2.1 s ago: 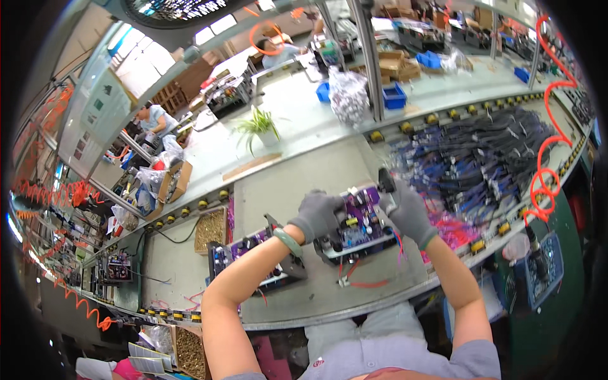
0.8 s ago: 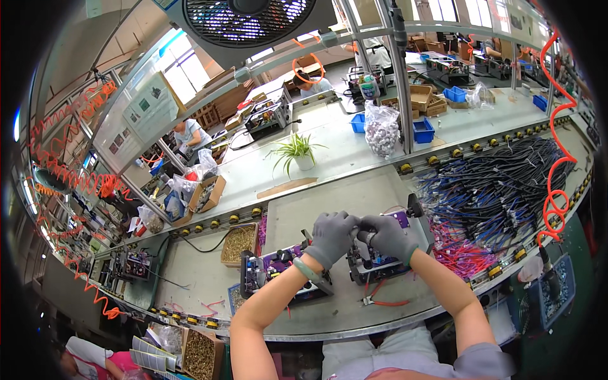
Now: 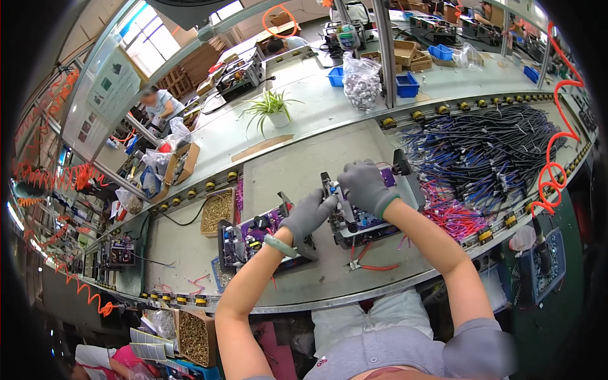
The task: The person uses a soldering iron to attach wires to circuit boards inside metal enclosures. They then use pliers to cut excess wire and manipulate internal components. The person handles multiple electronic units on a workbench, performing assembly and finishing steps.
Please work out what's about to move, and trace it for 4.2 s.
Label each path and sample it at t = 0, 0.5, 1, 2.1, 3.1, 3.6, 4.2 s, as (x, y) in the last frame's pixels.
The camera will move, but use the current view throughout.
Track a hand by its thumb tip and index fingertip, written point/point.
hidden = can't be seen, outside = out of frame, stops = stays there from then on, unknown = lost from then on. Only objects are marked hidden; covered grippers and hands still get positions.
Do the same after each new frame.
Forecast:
right hand: (349, 186)/(347, 183) (347, 188)/(345, 184) (347, 191)/(344, 187) (380, 160)/(375, 158) (386, 170)/(388, 164) (382, 169)/(387, 167) (408, 202)/(398, 199)

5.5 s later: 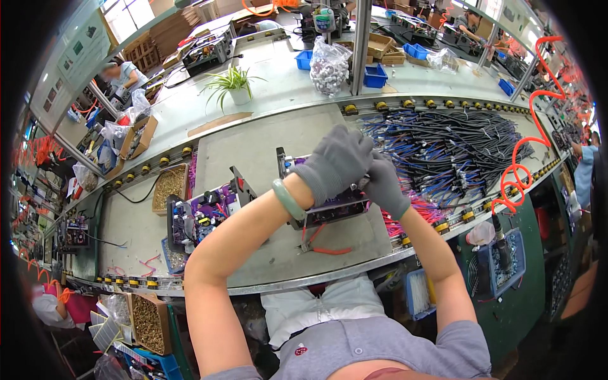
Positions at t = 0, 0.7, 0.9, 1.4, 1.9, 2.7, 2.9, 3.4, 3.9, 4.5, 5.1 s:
left hand: (354, 163)/(356, 159) (346, 221)/(343, 193) (342, 222)/(344, 199) (356, 219)/(348, 192) (341, 202)/(335, 195) (344, 211)/(337, 207) (345, 211)/(338, 206) (345, 218)/(338, 216) (339, 185)/(353, 207) (359, 232)/(356, 214) (340, 260)/(338, 246)
right hand: (347, 178)/(348, 169) (351, 173)/(349, 175) (351, 176)/(346, 177) (356, 181)/(351, 183) (340, 176)/(343, 175) (347, 175)/(348, 174) (352, 177)/(349, 175) (352, 187)/(343, 181) (355, 196)/(357, 191) (358, 173)/(355, 171) (312, 204)/(302, 182)

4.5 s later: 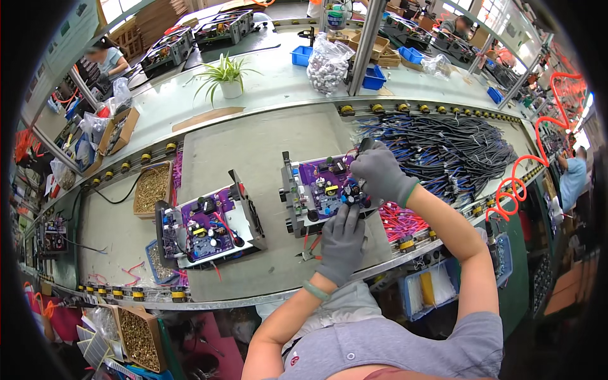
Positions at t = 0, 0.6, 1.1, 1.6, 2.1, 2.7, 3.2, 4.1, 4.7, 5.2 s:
left hand: (362, 239)/(360, 221) (344, 268)/(343, 254) (314, 269)/(314, 254) (302, 203)/(311, 184) (308, 201)/(305, 181) (305, 205)/(304, 195) (312, 216)/(315, 210) (319, 219)/(314, 222) (306, 221)/(300, 194) (310, 210)/(304, 199)
right hand: (363, 179)/(361, 177) (319, 212)/(310, 189) (314, 211)/(310, 198) (310, 212)/(314, 207) (317, 214)/(321, 209) (316, 214)/(317, 208) (325, 220)/(325, 211) stops

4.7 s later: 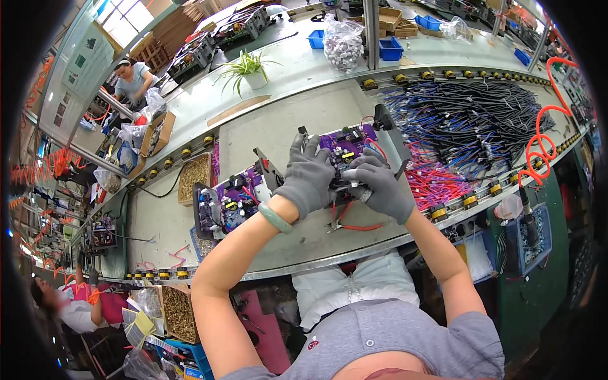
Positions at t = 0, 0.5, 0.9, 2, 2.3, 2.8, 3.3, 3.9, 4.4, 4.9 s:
left hand: (330, 190)/(324, 165) (332, 179)/(327, 170) (342, 186)/(339, 169) (334, 128)/(327, 130) (331, 130)/(324, 131) (330, 131)/(324, 132) (328, 130)/(324, 133) (323, 131)/(319, 135) (302, 150)/(299, 138) (312, 145)/(305, 145)
right hand: (351, 188)/(345, 176) (352, 187)/(346, 174) (352, 187)/(347, 177) (345, 186)/(340, 180) (332, 175)/(330, 165) (336, 176)/(334, 174) (331, 176)/(326, 170) (328, 168)/(327, 166) (319, 152)/(317, 152) (324, 154)/(321, 148)

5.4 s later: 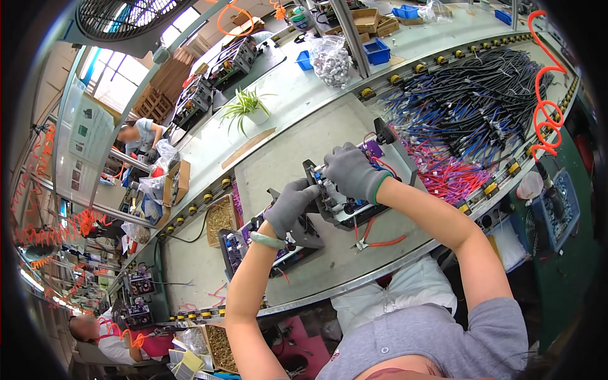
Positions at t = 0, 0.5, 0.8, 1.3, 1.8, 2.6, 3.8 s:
left hand: (319, 187)/(323, 187) (319, 186)/(322, 187) (321, 187)/(324, 188) (317, 183)/(312, 177) (326, 175)/(319, 177) (321, 192)/(315, 203) (318, 190)/(311, 197)
right hand: (339, 179)/(337, 175) (338, 182)/(337, 174) (336, 183)/(336, 176) (340, 180)/(337, 174) (333, 182)/(332, 177) (330, 180)/(332, 189) (447, 165)/(448, 163)

